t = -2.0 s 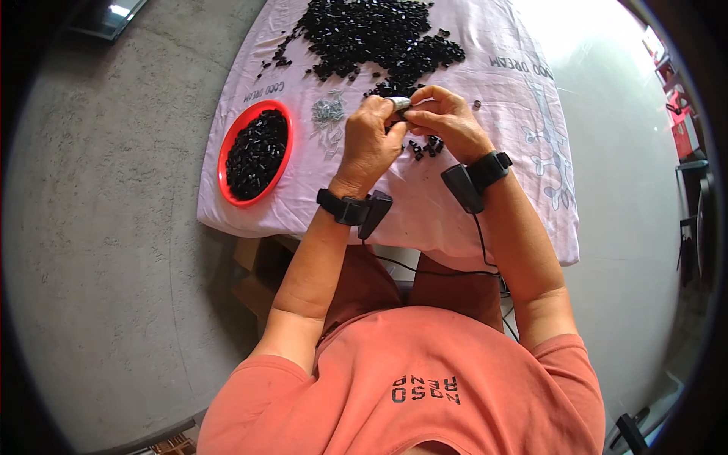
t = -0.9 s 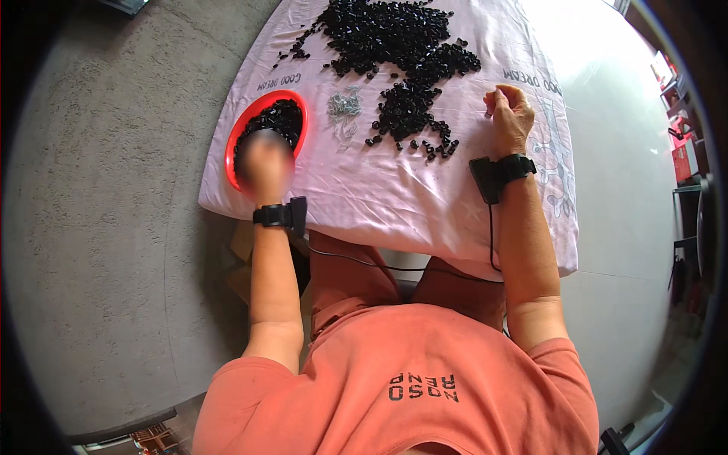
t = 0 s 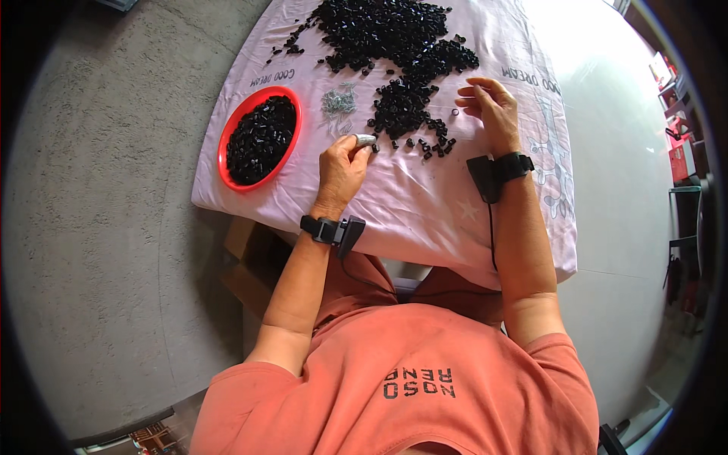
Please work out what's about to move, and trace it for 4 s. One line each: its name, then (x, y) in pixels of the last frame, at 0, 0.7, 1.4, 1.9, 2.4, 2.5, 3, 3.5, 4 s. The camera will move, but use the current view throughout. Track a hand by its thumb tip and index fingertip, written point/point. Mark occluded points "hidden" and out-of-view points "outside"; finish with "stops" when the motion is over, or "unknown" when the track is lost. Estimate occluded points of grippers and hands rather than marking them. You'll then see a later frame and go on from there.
small black plastic clip piece: hidden hidden hidden (394, 152) (394, 152) (394, 152) (394, 152) (394, 152) (406, 139)
left hand: (366, 148)/(367, 143) (397, 150)/(392, 145) (396, 148)/(394, 145) (390, 141)/(389, 137) (389, 141)/(389, 133) (390, 141)/(390, 133) (391, 142)/(389, 136) (387, 139)/(387, 134) (401, 143)/(406, 135)
right hand: (476, 87)/(466, 82) (482, 88)/(473, 78) (464, 111)/(458, 105) (478, 109)/(476, 103) (462, 122)/(456, 117) (468, 120)/(462, 113) (456, 116)/(447, 110) (454, 117)/(444, 107) (444, 119)/(436, 108)

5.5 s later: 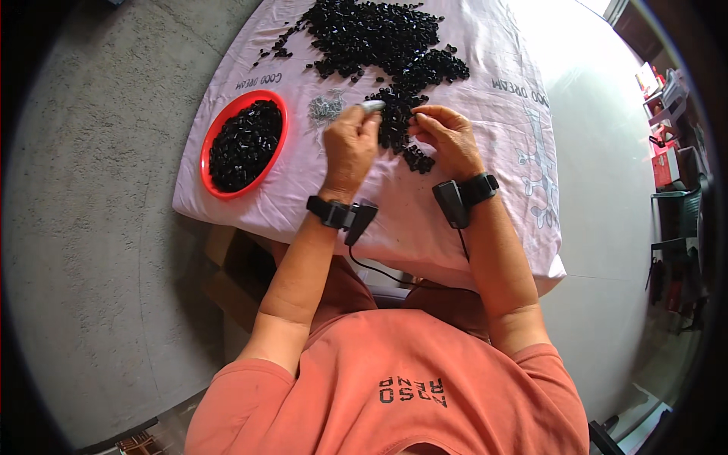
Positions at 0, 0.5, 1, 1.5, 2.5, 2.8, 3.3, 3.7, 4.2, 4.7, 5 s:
small black plastic clip piece: (414, 115) (415, 112) (415, 111) (408, 116) (394, 132) (392, 134) (395, 135) (395, 132) (404, 123) (411, 119) (410, 117)
left hand: (370, 118)/(371, 110) (310, 149)/(310, 142) (316, 148)/(314, 140) (327, 150)/(325, 142) (383, 125)/(391, 106) (387, 126)/(396, 107) (388, 127)/(393, 105) (389, 123)/(397, 105) (352, 118)/(355, 106) (359, 149)/(361, 143) (364, 154)/(363, 148)
right hand: (418, 117)/(413, 112) (423, 111)/(415, 108) (423, 110)/(415, 109) (415, 116)/(406, 110) (403, 131)/(393, 129) (401, 131)/(394, 131) (402, 132)/(397, 135) (402, 131)/(397, 134) (408, 123)/(403, 125) (417, 114)/(412, 113) (416, 115)/(411, 115)

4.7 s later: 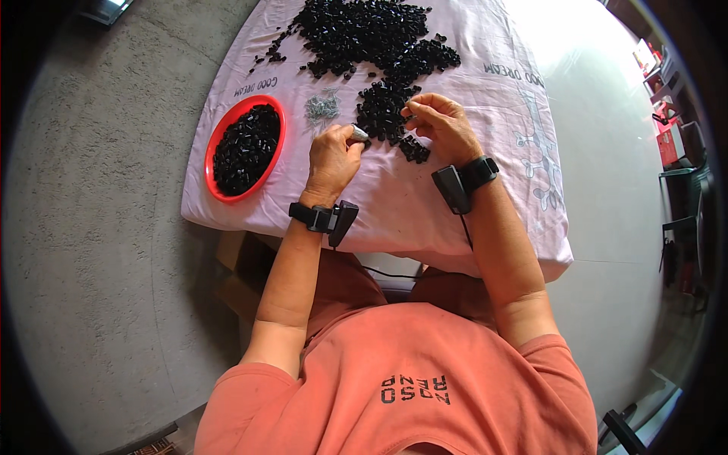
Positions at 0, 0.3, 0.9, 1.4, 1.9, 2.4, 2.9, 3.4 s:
small black plastic clip piece: (366, 143) (367, 144) (368, 134) (369, 125) (370, 130) (376, 130) (383, 126) (391, 122)
left hand: (358, 143)/(360, 138) (364, 148)/(363, 142) (368, 129)/(373, 125) (363, 121)/(368, 117) (362, 126)/(368, 120) (372, 132)/(376, 120) (377, 127)/(387, 117) (388, 122)/(394, 114)
right hand: (412, 105)/(407, 104) (411, 106)/(406, 106) (405, 112)/(400, 112) (403, 116)/(398, 116) stops

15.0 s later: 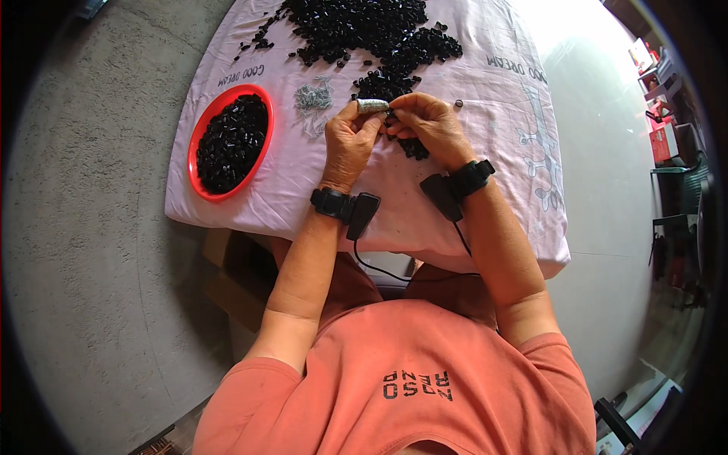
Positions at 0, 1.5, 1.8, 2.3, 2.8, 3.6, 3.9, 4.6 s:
small black plastic clip piece: (391, 113) (392, 107) (391, 107) (398, 101) stops
small black plastic clip piece: (388, 114) (387, 108) (388, 108) (394, 100) stops
left hand: (382, 115)/(384, 108) (379, 109)/(381, 99) (381, 108)/(383, 99) (388, 99)/(390, 90) (391, 95)/(393, 88) (389, 94)/(391, 87) (389, 94)/(391, 87) (392, 98)/(397, 91)
right hand: (398, 112)/(390, 106) (401, 105)/(394, 106) (400, 105)/(394, 107) (405, 99)/(400, 100) stops

